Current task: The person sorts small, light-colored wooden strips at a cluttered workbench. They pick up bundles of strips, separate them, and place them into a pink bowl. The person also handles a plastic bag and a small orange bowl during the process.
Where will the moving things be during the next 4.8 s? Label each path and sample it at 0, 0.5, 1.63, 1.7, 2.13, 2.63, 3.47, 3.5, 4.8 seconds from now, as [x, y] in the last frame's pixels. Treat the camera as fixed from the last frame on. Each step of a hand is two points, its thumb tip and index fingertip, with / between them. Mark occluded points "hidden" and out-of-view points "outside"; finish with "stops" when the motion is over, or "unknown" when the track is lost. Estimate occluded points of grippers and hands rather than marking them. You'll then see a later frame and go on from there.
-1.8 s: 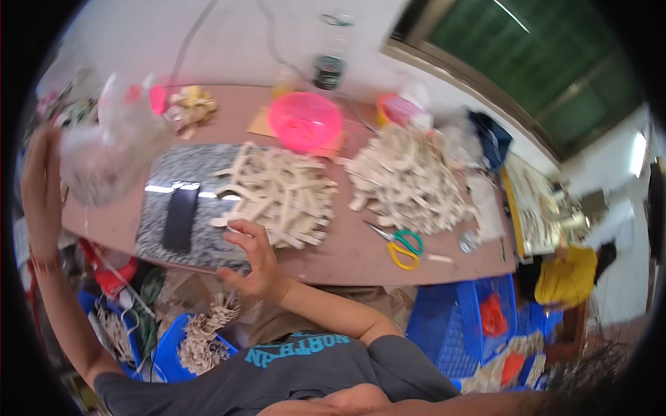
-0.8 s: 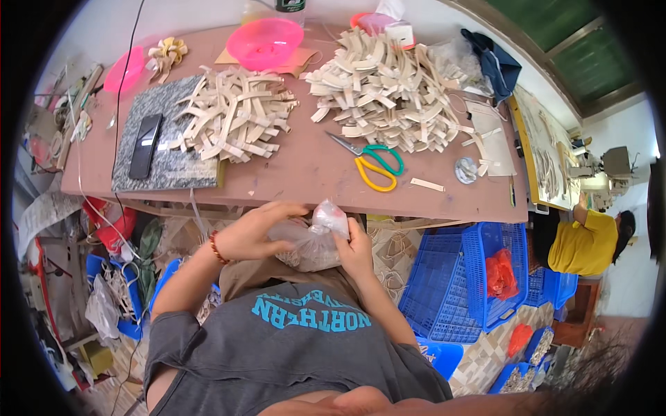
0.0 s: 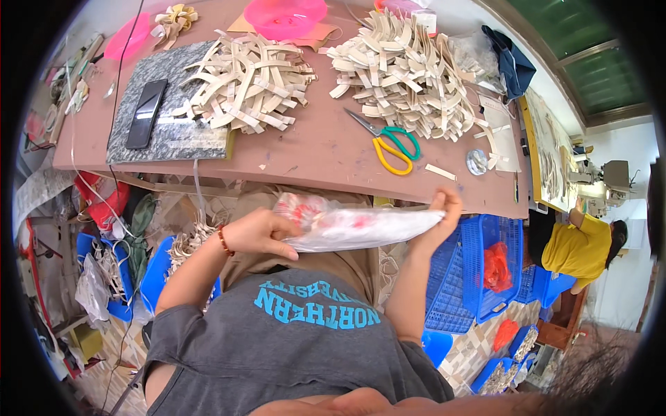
clear plastic bag with red print: [349, 226] [323, 208] [308, 231] [307, 235] [316, 229] [315, 219] [335, 232] [347, 237] [331, 222]
tied bundle of cream strips: hidden hidden hidden hidden [291, 233] [310, 219] [344, 193] [371, 188] [393, 194]
left hand: [296, 246]/[302, 231] [220, 170]/[230, 177] [299, 302]/[305, 296] [293, 304]/[300, 296] [265, 240]/[257, 228] [310, 225]/[323, 198] [336, 227]/[372, 203] [363, 215]/[392, 195] [388, 170]/[410, 185]
right hand: [426, 195]/[433, 190] [388, 210]/[387, 201] [325, 269]/[320, 260] [321, 271]/[316, 261] [364, 257]/[368, 231] [350, 258]/[347, 241] [352, 255]/[353, 241] [359, 254]/[360, 240] [452, 184]/[456, 176]

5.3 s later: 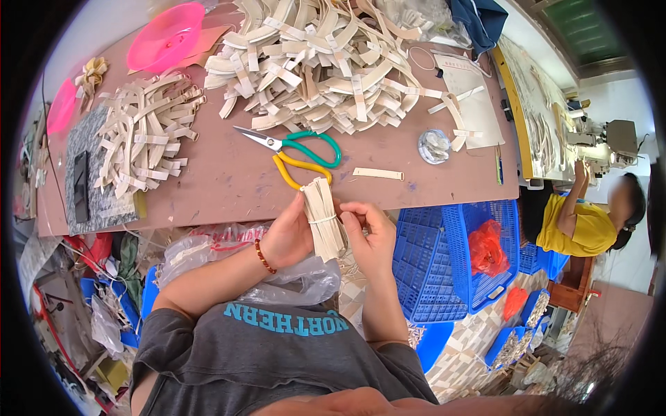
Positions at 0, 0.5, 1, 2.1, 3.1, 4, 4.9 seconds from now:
tied bundle of cream strips: [323, 219] [323, 220] [320, 223] [321, 252] [322, 241] hidden [337, 254]
single cream strip: hidden hidden hidden [409, 195] [378, 186] [377, 186] [401, 187]
left hand: [297, 190]/[333, 192] [303, 189]/[338, 191] [306, 187]/[338, 199] [334, 275]/[342, 246] [340, 247]/[340, 224] unknown
right hand: [346, 213]/[346, 206] [342, 184]/[340, 176] [336, 189]/[339, 186] [434, 198]/[436, 199] [403, 186]/[403, 185] [399, 189]/[402, 182] [409, 192]/[402, 182]

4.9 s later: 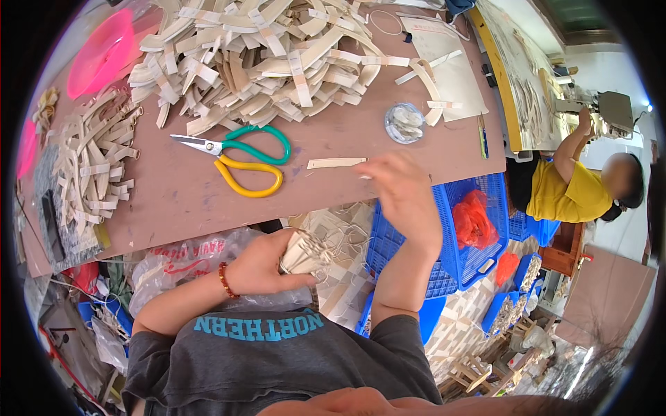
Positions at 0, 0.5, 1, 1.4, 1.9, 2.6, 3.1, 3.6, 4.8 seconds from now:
tied bundle of cream strips: [303, 256] [318, 259] [332, 239] [331, 241] [328, 241] [328, 240] [289, 244] [283, 223] [180, 229]
single cream strip: [366, 177] [336, 184] [343, 185] [344, 184] [341, 183] [340, 178] [338, 176] [253, 220] hidden
left hand: [310, 283]/[309, 241] [318, 280]/[325, 232] [328, 264]/[329, 214] [327, 265]/[328, 213] [328, 264]/[330, 214] [327, 264]/[330, 213] [297, 243]/[311, 217] [268, 223]/[290, 194] [197, 255]/[173, 206]
right hand: [377, 181]/[366, 171] [356, 175]/[358, 165] [370, 198]/[380, 184] [369, 193]/[379, 183] [369, 190]/[377, 188] [370, 175]/[376, 176] [370, 180]/[374, 175] [307, 252]/[306, 251] [183, 258]/[182, 254]

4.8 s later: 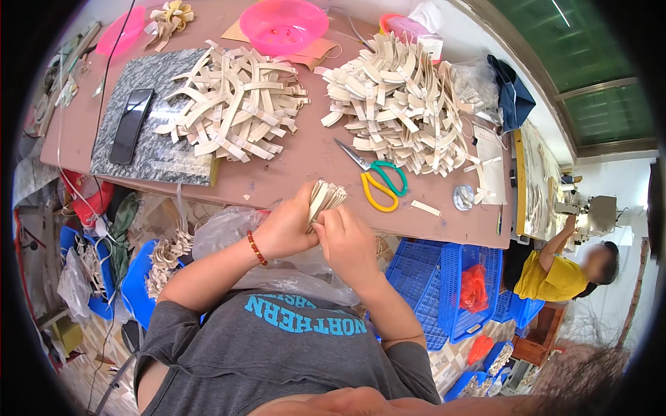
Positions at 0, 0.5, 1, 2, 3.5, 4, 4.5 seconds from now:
clear plastic bag with red print: [265, 265] [265, 265] [265, 265] hidden [265, 246] [279, 239] [281, 240]
tied bundle of cream strips: [324, 205] [321, 196] [311, 178] [117, 28] hidden hidden hidden
single cream strip: hidden [323, 206] [286, 197] [116, 37] stops
left hand: [322, 232]/[317, 187] [313, 220]/[312, 171] [305, 211]/[302, 155] [114, 18]/[119, 18] unknown
right hand: [317, 227]/[326, 223] [328, 205]/[333, 201] [299, 215]/[297, 212] [330, 200]/[333, 197] [326, 255]/[319, 245] [320, 267]/[320, 240] [320, 269]/[325, 249]

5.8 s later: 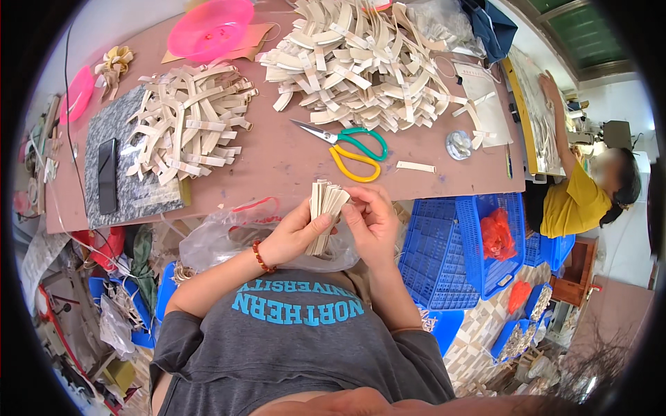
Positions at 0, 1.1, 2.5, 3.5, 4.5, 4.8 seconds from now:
tied bundle of cream strips: [324, 216] [338, 220] [334, 215] [341, 217] [330, 222] [334, 226]
single cream strip: hidden hidden hidden hidden [397, 207] [409, 182]
left hand: [327, 217]/[337, 199] [350, 217]/[347, 209] [334, 196]/[345, 210] [331, 189]/[354, 208] [345, 219]/[344, 218] [347, 224]/[346, 223]
right hand: [344, 207]/[347, 191] [404, 175]/[407, 170] [415, 187]/[426, 178] [393, 208]/[398, 197] [418, 209]/[423, 206] [412, 186]/[427, 183]

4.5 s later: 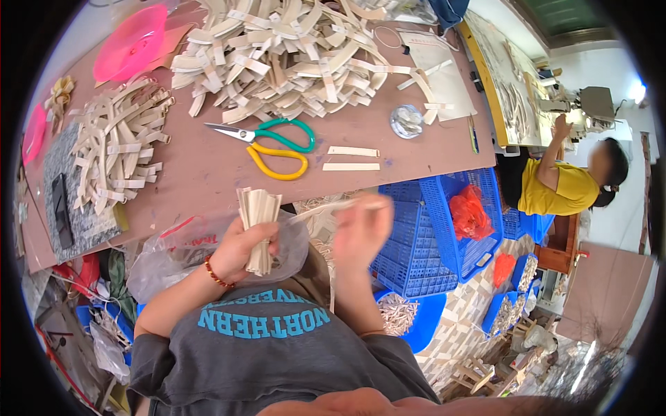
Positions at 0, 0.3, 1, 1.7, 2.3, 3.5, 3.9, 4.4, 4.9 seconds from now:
tied bundle of cream strips: [258, 230] [262, 234] [274, 241] [264, 235] [267, 237] [268, 248] [261, 240] [271, 244] [269, 247]
single cream strip: [323, 209] [350, 173] stops
single cream strip: hidden hidden hidden [290, 229] [349, 167] stops
single cream strip: hidden hidden hidden hidden hidden [291, 234] [332, 201] [339, 148] [339, 148]
left hand: [272, 225]/[275, 223] [276, 230]/[277, 228] [274, 217]/[296, 234] [274, 222]/[283, 227] [285, 237]/[286, 230] [284, 252]/[292, 245] [276, 239]/[282, 232] [286, 246]/[296, 239] [277, 230]/[293, 241]
right hand: [355, 205]/[362, 201] [357, 176]/[375, 171] [289, 230]/[296, 207] [289, 231]/[297, 225] [374, 167]/[387, 165] [292, 238]/[298, 228] [368, 191]/[369, 192] [308, 216]/[311, 198] [289, 236]/[297, 228]

